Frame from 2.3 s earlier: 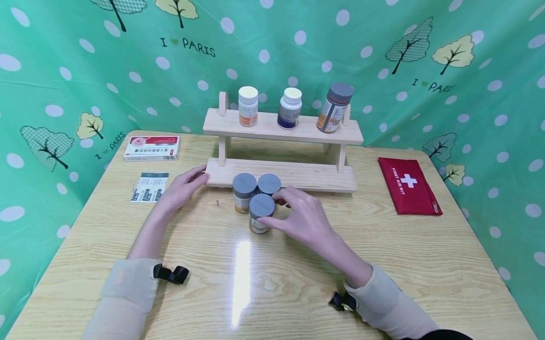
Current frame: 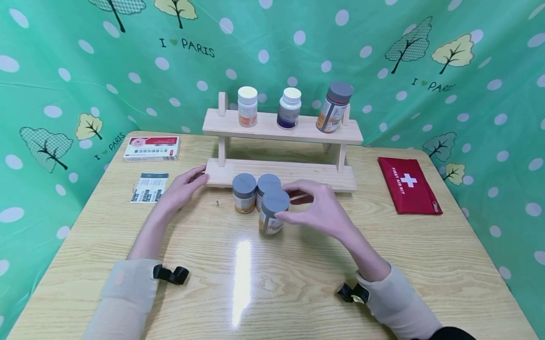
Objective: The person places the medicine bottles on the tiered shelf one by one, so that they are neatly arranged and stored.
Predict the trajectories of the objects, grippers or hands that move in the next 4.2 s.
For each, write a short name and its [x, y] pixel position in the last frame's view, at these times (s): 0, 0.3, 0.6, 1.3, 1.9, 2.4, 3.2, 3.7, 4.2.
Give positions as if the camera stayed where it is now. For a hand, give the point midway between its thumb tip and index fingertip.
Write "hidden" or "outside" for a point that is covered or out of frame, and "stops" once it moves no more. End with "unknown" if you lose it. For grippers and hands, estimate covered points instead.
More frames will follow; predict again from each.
gray-capped medicine bottle: [273, 212] [286, 203] [298, 193] [320, 173] [327, 164] stops
right hand: [274, 205] [287, 194] [301, 182] [325, 162] [333, 151] [332, 151] [333, 149] [346, 137] [320, 137]

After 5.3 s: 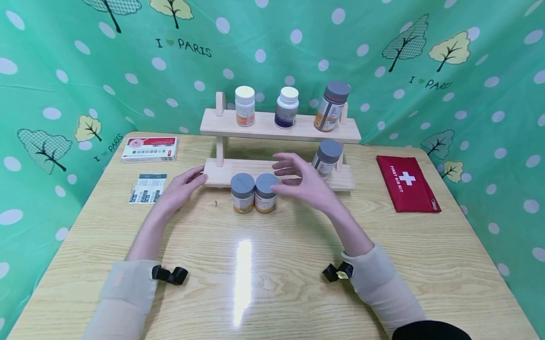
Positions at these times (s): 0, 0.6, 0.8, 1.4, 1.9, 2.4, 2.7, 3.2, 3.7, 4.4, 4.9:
gray-capped medicine bottle: [266, 193] [266, 193] [266, 193] [266, 193] [270, 189] [276, 180] [278, 175] [283, 166] [281, 157] stops
right hand: [270, 171] [262, 183] [262, 184] [261, 186] [267, 180] [275, 170] [278, 164] [281, 154] [279, 145] stops

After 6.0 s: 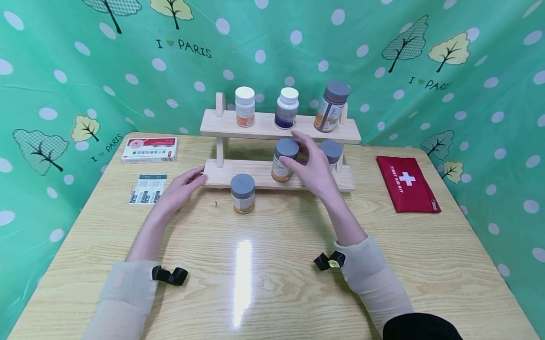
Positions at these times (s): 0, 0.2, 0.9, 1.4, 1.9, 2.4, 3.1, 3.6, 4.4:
right hand: [283, 144] [286, 140] [280, 142] [245, 159] [235, 171] [235, 180] [234, 186] stops

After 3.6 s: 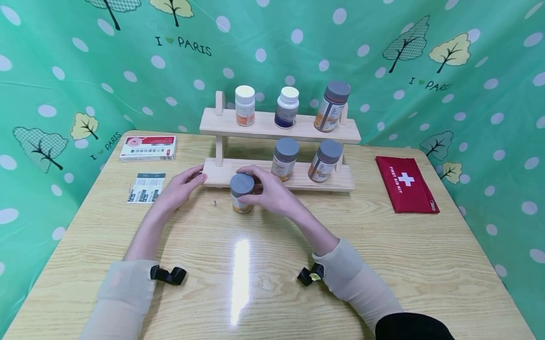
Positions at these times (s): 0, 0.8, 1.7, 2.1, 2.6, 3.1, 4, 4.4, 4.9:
gray-capped medicine bottle: [243, 193] [243, 192] [242, 165] [242, 159] stops
right hand: [234, 186] [234, 184] [232, 154] [232, 146] [234, 145] [234, 144] [235, 144] [235, 141] [265, 142]

